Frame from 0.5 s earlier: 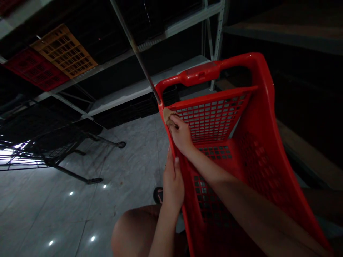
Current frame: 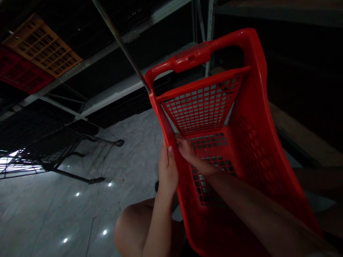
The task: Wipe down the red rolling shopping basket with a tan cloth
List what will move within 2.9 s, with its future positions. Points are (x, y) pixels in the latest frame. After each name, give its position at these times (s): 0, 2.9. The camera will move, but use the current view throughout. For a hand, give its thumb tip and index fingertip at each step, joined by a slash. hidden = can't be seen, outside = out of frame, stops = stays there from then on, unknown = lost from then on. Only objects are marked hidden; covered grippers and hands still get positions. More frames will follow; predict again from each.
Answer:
right hand: (175, 143)/(171, 141) (177, 154)/(175, 138)

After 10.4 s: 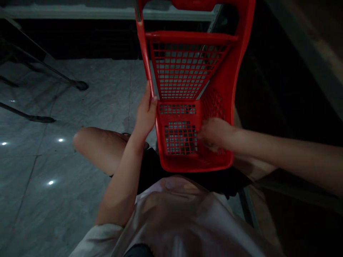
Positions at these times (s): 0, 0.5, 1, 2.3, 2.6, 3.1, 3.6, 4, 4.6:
tan cloth: (206, 141) (204, 128) (201, 85) hidden hidden hidden (185, 115) (163, 108) (191, 111)
red rolling shopping basket: (192, 89) (191, 89) (192, 102) (190, 98) (189, 99) (190, 100) (191, 101) (195, 101) (192, 100)
left hand: (158, 95)/(155, 79) (177, 101)/(170, 77) (199, 83)/(202, 77) unknown
right hand: (203, 139)/(208, 140) (211, 123)/(208, 123) (231, 60)/(228, 52) (226, 68)/(228, 42) (226, 68)/(223, 51) (228, 69)/(221, 56) (226, 74)/(220, 62) (229, 72)/(221, 60) (228, 74)/(222, 64)

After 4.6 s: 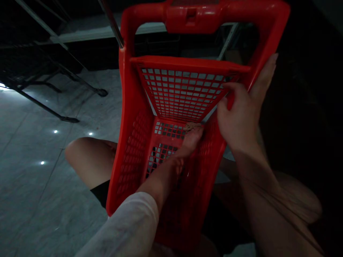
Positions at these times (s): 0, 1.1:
tan cloth: (192, 127) (191, 145)
red rolling shopping basket: (180, 125) (177, 132)
left hand: (199, 134)/(203, 133) (193, 152)/(195, 149)
right hand: (226, 97)/(219, 84) (219, 99)/(215, 82)

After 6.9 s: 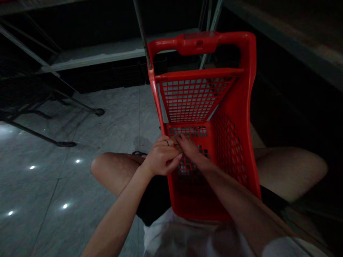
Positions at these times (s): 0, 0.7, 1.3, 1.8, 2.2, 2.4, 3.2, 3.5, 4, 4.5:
tan cloth: (176, 138) (182, 122) (183, 107) (169, 102) (172, 84) (179, 106) (181, 113) (179, 82) (186, 112) (189, 102)
red rolling shopping basket: (206, 128) (207, 136) (205, 128) (203, 126) (206, 129) (202, 125) (207, 113) (208, 111) (208, 115) (207, 114)
left hand: (181, 154)/(170, 164) (180, 155)/(171, 165) (179, 155)/(171, 164) (180, 156)/(172, 165) (175, 130)/(168, 135) (166, 96)/(161, 102) (171, 87)/(165, 99) (172, 87)/(166, 99) stops
right hand: (180, 143)/(176, 140) (186, 111)/(185, 109) (182, 109)/(176, 109) (169, 109)/(164, 110) (178, 86)/(171, 83) (180, 110)/(175, 110) (178, 118)/(175, 120) (176, 88)/(171, 88) (186, 114)/(181, 114) (188, 108)/(187, 103)

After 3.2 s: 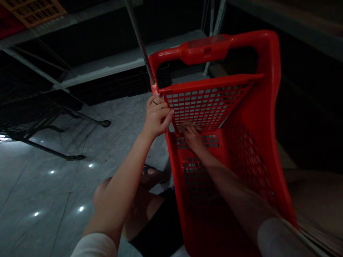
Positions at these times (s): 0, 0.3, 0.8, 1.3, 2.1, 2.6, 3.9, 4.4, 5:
tan cloth: (187, 127) (183, 98) (193, 126) (196, 116) (213, 117) (237, 95) (215, 127) (212, 130) (210, 134)
red rolling shopping basket: (220, 139) (221, 138) (221, 142) (221, 140) (222, 136) (219, 144) (214, 155) stops
left hand: (174, 110)/(168, 121) (175, 110)/(169, 121) (176, 109)/(170, 121) (178, 109)/(171, 122) (214, 83)/(220, 73) (207, 90)/(213, 80) (201, 99)/(204, 86) (201, 100)/(204, 87) (198, 101)/(203, 86)
right hand: (184, 133)/(180, 134) (180, 105)/(174, 104) (193, 128)/(188, 129) (194, 122)/(193, 117) (213, 120)/(209, 117) (234, 104)/(237, 93) (210, 130)/(211, 125) unknown

